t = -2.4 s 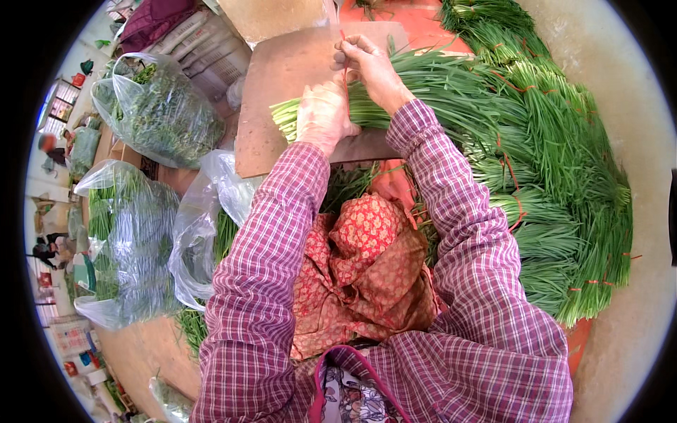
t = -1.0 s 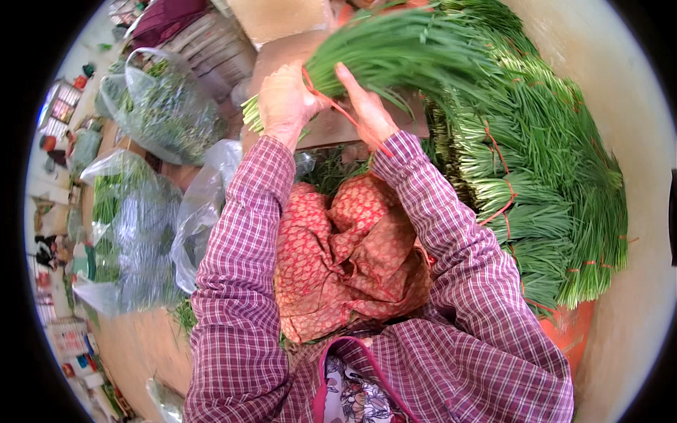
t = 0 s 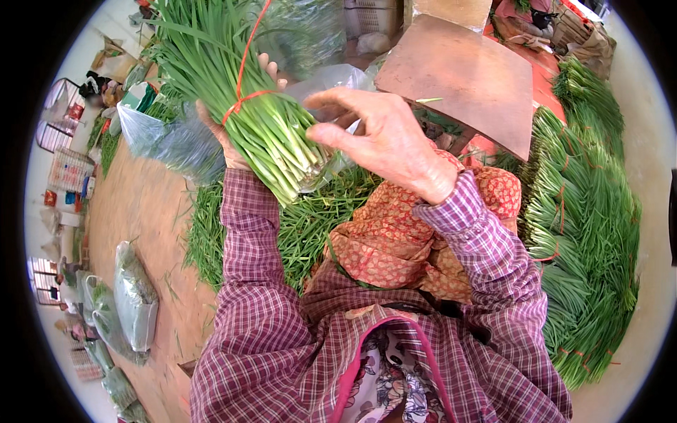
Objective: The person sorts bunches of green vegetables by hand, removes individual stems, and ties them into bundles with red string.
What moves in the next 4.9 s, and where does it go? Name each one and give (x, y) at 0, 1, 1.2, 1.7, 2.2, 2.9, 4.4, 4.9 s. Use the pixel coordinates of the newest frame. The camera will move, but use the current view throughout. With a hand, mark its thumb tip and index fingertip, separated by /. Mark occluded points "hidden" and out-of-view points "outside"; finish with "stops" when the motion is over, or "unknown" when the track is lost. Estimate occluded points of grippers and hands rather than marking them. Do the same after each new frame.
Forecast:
chive bundle tied with red string: (235, 85) (220, 110) (216, 113) (225, 117) (195, 125) (196, 131) (219, 109) (251, 96)
single flat chive leaf: hidden hidden hidden (275, 126) (335, 147) hidden hidden hidden
left hand: (193, 103)/(243, 59) (178, 129)/(225, 71) (174, 131)/(217, 72) (181, 131)/(235, 68) (166, 142)/(191, 88) (173, 121)/(196, 78) (186, 123)/(218, 87) (249, 120)/(261, 104)
right hand: (318, 129)/(316, 113) (313, 176)/(320, 175) (357, 174)/(361, 169) (287, 135)/(295, 126) (407, 158)/(410, 154) (255, 152)/(253, 143) (393, 114)/(391, 126) (313, 142)/(328, 111)

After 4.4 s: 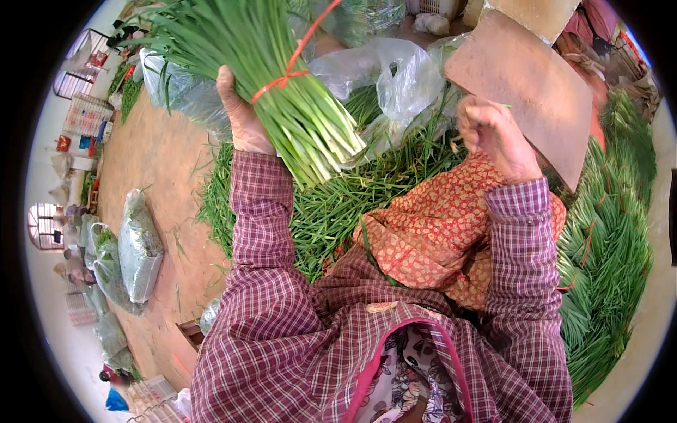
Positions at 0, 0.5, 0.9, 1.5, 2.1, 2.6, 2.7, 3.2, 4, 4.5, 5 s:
chive bundle tied with red string: (264, 61) (301, 49) (361, 43) (545, 6) hidden (656, 303) (653, 306) (601, 318) (588, 320) (598, 308) (592, 323)
left hand: (223, 72)/(266, 38) (299, 80)/(314, 64) (361, 105)/(356, 73) outside (637, 141)/(638, 127) (654, 216)/(664, 211) unknown
right hand: (464, 109)/(457, 120) (369, 117)/(387, 86) (365, 81)/(381, 63) (451, 64)/(516, 10) (627, 197)/(652, 186) (637, 262)/(653, 259) (646, 291)/(653, 278) (612, 336)/(601, 340) (597, 296)/(602, 300) (599, 274)/(609, 273) (502, 248)/(498, 245)

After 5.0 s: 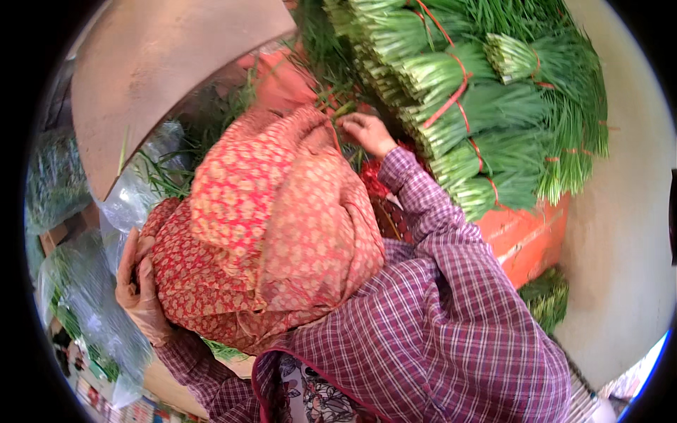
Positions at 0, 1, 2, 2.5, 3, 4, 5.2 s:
loose bunch of green chives: hidden hidden (141, 247) (141, 247) (141, 247) (160, 240) (159, 242)
length of red string: hidden hidden (215, 38) (99, 99) stops
open clear plastic bag: (137, 185) (137, 185) (137, 185) (130, 236) (148, 241) (139, 247) (125, 267)
left hand: (144, 258)/(131, 233) (143, 261)/(133, 234) (147, 283)/(147, 271) (107, 258)/(115, 247) (166, 236)/(163, 237) (176, 258)/(155, 255) (172, 259)/(167, 256)
right hand: (344, 122)/(339, 121) (413, 164)/(409, 160) unknown

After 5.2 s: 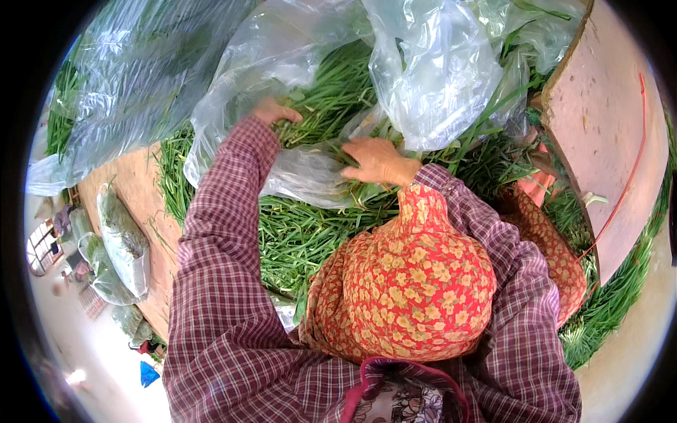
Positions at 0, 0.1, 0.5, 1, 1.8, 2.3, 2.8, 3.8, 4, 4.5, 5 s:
loose bunch of green chives: (328, 97) (324, 93) (329, 72) (329, 96) (370, 91) (380, 80) (372, 82) (373, 84) (349, 78) (400, 79) (266, 348)
left hand: (303, 118)/(291, 101) (299, 102)/(292, 94) (289, 90)/(291, 88) (288, 103)/(281, 91) (352, 148)/(338, 102) (332, 128)/(328, 87) (340, 130)/(315, 89) (343, 130)/(340, 95) (345, 108)/(334, 67) (349, 97)/(323, 63) (226, 421)/(278, 383)
right hand: (347, 169)/(348, 148) (342, 149)/(341, 127) (320, 122)/(309, 98) (345, 146)/(335, 137) (353, 104)/(346, 107) (377, 96)/(366, 103) (379, 101)/(370, 110) (375, 110)/(370, 116) (361, 107)/(357, 114) (401, 118)/(383, 123) (400, 281)/(384, 235)

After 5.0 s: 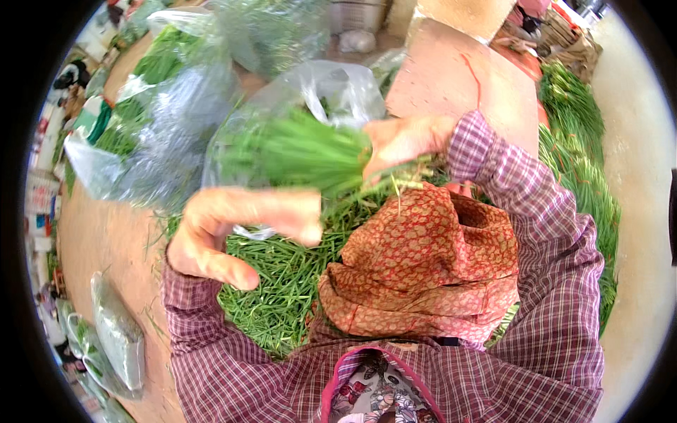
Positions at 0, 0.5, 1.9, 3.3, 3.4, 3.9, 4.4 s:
loose bunch of green chives: (323, 157) (331, 306) (277, 245) (286, 222) (292, 218) (283, 229) (252, 230)
left hand: (271, 296)/(323, 204) (310, 351)/(354, 297) (289, 290)/(286, 242) (320, 283)/(323, 248) (317, 288)/(320, 254) (295, 295)/(281, 246) (273, 288)/(274, 268)
right hand: (371, 188)/(357, 181) (378, 288)/(346, 273) (302, 190)/(313, 169) (290, 185)/(290, 163) (299, 149)/(308, 115) (361, 41)/(352, 71) (331, 139)/(339, 110)

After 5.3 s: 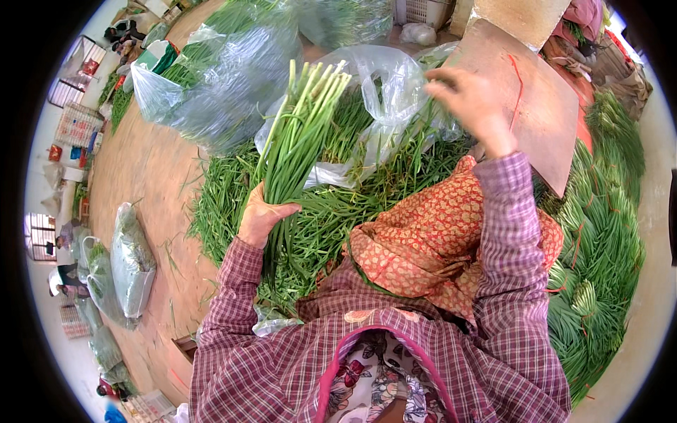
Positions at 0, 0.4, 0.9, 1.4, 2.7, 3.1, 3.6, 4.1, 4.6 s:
loose bunch of green chives: (291, 153) (303, 147) (306, 144) (314, 141) (258, 137) (269, 138) (261, 141) (268, 133) (285, 136)
left hand: (297, 209)/(291, 180) (302, 196)/(283, 159) (256, 158)/(275, 139) (281, 165)/(270, 132) (240, 178)/(222, 146) (246, 175)/(231, 142) (238, 177)/(221, 148) (249, 175)/(231, 148) (258, 177)/(245, 147)
right hand: (428, 80)/(436, 70) (317, 127)/(348, 86) (334, 115)/(346, 106) (363, 109)/(363, 103) (422, 81)/(414, 87) (329, 120)/(341, 101) (429, 115)/(432, 113) (338, 117)/(351, 108) (334, 107)/(344, 100)

